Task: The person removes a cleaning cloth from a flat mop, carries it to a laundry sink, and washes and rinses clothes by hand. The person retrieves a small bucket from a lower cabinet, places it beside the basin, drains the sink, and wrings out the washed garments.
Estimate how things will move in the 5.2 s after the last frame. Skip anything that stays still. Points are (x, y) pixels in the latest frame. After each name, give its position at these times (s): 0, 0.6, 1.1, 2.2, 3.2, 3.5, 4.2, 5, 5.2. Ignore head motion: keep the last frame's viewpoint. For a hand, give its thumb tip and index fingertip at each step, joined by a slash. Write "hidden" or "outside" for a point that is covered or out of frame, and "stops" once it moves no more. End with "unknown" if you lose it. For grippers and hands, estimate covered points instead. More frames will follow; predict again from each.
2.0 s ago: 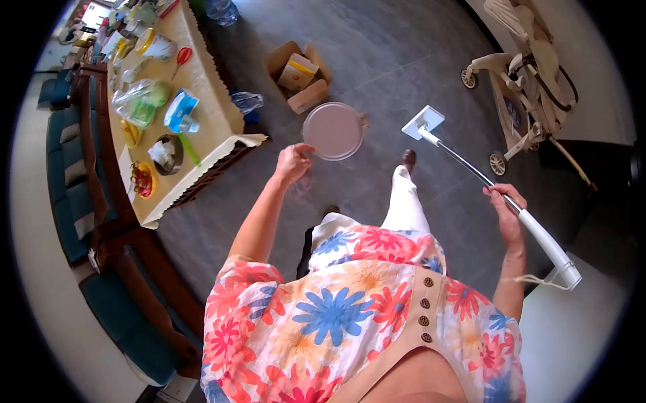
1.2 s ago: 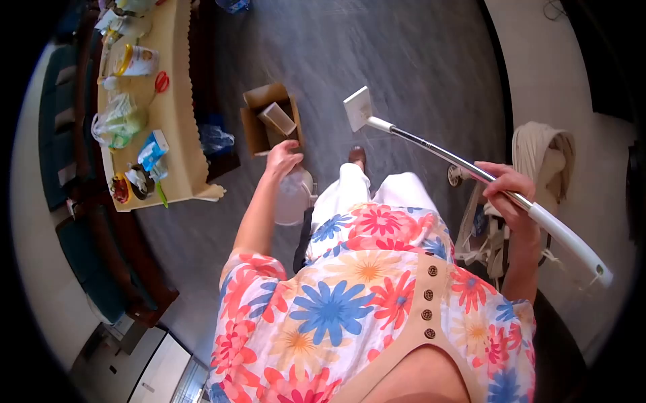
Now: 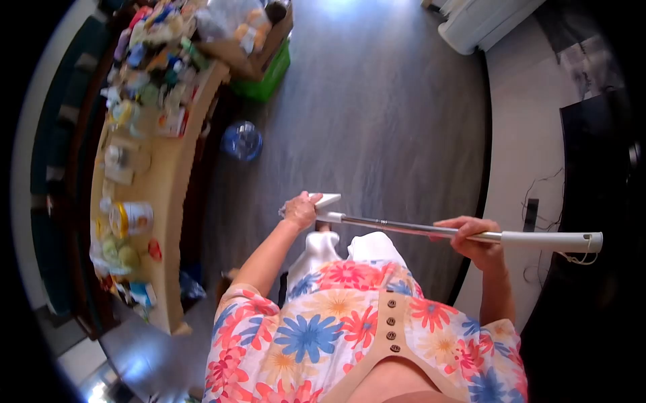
white flat mop with metal pole: (429, 231) (434, 17) outside outside outside outside outside outside outside
small gray-purple cleaning cloth: (284, 212) (315, 30) outside outside outside outside hidden hidden hidden
left hand: (315, 207)/(321, 197) (344, 32)/(341, 19) outside outside outside outside outside outside outside
right hand: (455, 244)/(456, 242) outside outside outside outside outside outside unknown

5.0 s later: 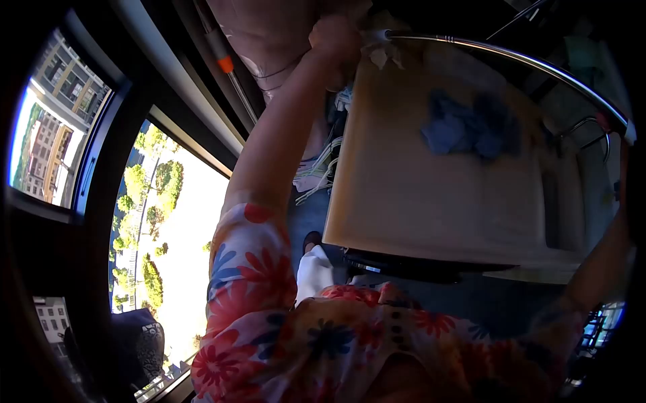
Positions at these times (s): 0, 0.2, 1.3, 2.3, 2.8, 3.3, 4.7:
white flat mop with metal pole: (535, 62) (508, 30) (381, 20) (368, 31) (371, 27) (393, 26) hidden
small gray-purple cleaning cloth: hidden hidden (365, 33) (365, 14) (361, 15) (373, 47) (555, 209)
left hand: (356, 36)/(345, 16) (361, 26)/(356, 13) outside outside outside (385, 19)/(386, 9) (550, 200)/(553, 195)

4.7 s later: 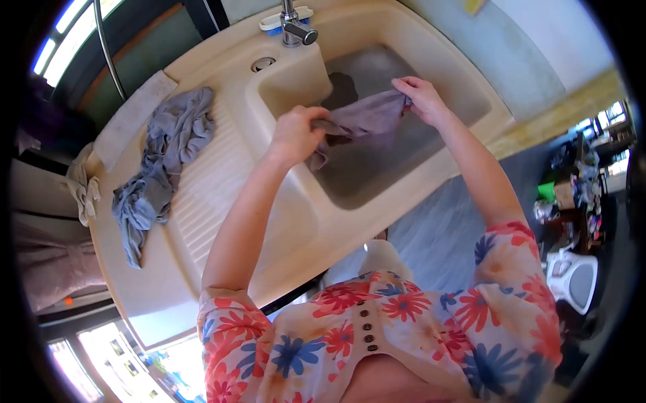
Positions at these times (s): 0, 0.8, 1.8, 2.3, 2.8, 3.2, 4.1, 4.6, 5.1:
small gray-purple cleaning cloth: (361, 117) (343, 128) (343, 117) (343, 123) (344, 114) (331, 132) (336, 92) (316, 103) (311, 103)
left hand: (319, 130)/(323, 111) (335, 114)/(338, 119) (318, 117)/(327, 119) (328, 109)/(334, 107) (315, 111)/(325, 115) (316, 121)/(326, 117) (315, 79)/(313, 86) (300, 89)/(301, 92) (295, 88)/(299, 91)
right hand: (395, 81)/(391, 84) (342, 116)/(341, 114) (346, 93)/(350, 97) (321, 105)/(325, 110) (351, 87)/(357, 91) (330, 118)/(331, 116) (362, 122)/(362, 121) (370, 122)/(367, 122) (367, 80)/(360, 85)

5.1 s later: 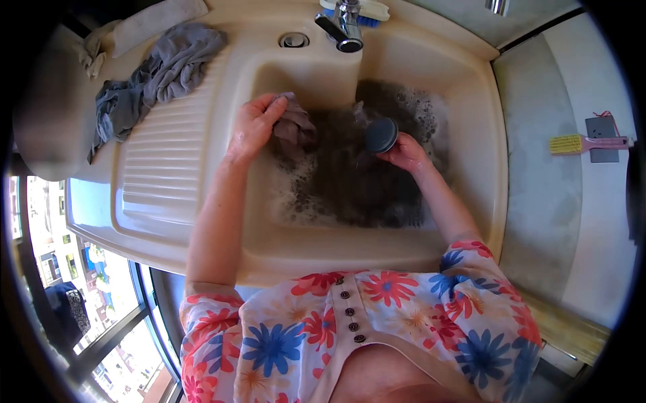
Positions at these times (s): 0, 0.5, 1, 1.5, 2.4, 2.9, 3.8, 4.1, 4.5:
small gray-purple cleaning cloth: (293, 124) (287, 137) (323, 143) hidden hidden (385, 168) (433, 195) (417, 183) (397, 168)
round metal drain stopper: (382, 136) (279, 35) (286, 36) stops
left hand: (284, 98)/(293, 101) (288, 104)/(297, 110) (303, 132)/(307, 109) (299, 137)/(302, 121) (299, 138)/(303, 126) (294, 142)/(297, 131) stops
right hand: (390, 128)/(379, 128) (279, 39)/(282, 28) (342, 124)/(345, 130) (381, 118)/(385, 119) (424, 120)/(424, 116) (391, 153)/(388, 150) (431, 188)/(432, 187) (370, 173)/(371, 172) (402, 159)/(400, 154)

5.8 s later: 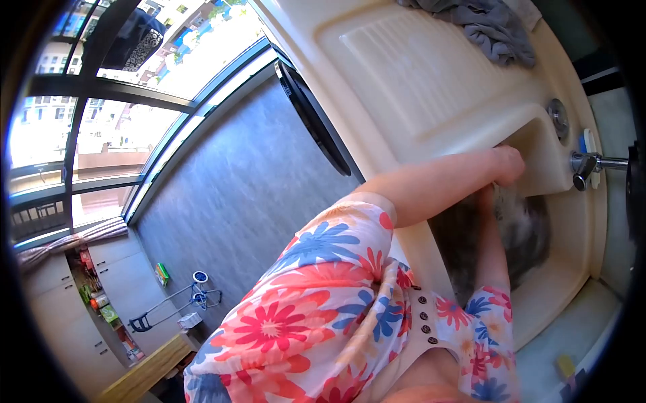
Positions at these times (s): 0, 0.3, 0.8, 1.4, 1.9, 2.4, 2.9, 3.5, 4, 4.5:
small gray-purple cleaning cloth: hidden hidden (511, 256) hidden hidden hidden hidden hidden (547, 205) (527, 201)
left hand: (504, 177)/(505, 176) (500, 173)/(504, 169) (504, 208)/(505, 204) (501, 196)/(501, 192) (503, 191)/(504, 187) (502, 192)/(503, 188) (500, 191)/(500, 188) (502, 187)/(502, 187) (494, 186)/(496, 183) (492, 188)/(494, 186)
right hand: (479, 177)/(478, 170) (482, 249)/(482, 239) (520, 244)/(520, 239) (477, 232)/(479, 223) (481, 242)/(482, 236) (494, 250)/(499, 244) (458, 220)/(460, 216) (512, 249)/(511, 248) (565, 207)/(561, 201) (514, 208)/(521, 198)

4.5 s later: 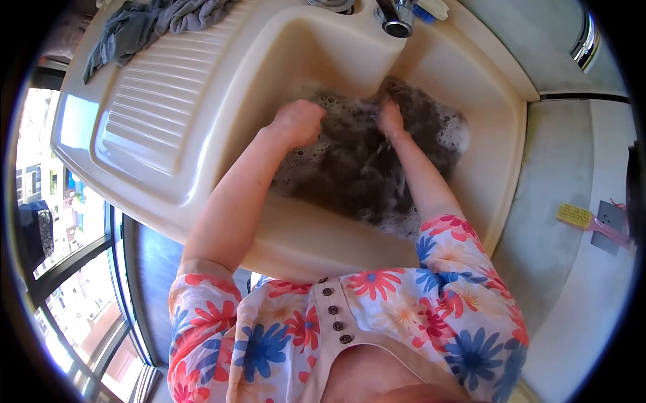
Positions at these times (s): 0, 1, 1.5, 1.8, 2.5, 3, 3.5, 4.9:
small gray-purple cleaning cloth: (389, 94) (409, 146) (370, 146) (326, 113) (361, 177) (376, 208) (335, 212) (405, 183)
left hand: (311, 126)/(316, 121) (313, 123)/(318, 115) (355, 118)/(345, 120) (327, 95)/(328, 102) (315, 87)/(319, 83) (321, 101)/(323, 97) (321, 107)/(322, 105) (322, 110)/(323, 106)
right hand: (379, 111)/(381, 95) (417, 155)/(417, 150) (374, 129)/(371, 131) (330, 106)/(334, 109) (261, 171)/(253, 164) (373, 219)/(373, 211) (340, 221)/(343, 222) (409, 177)/(409, 174)

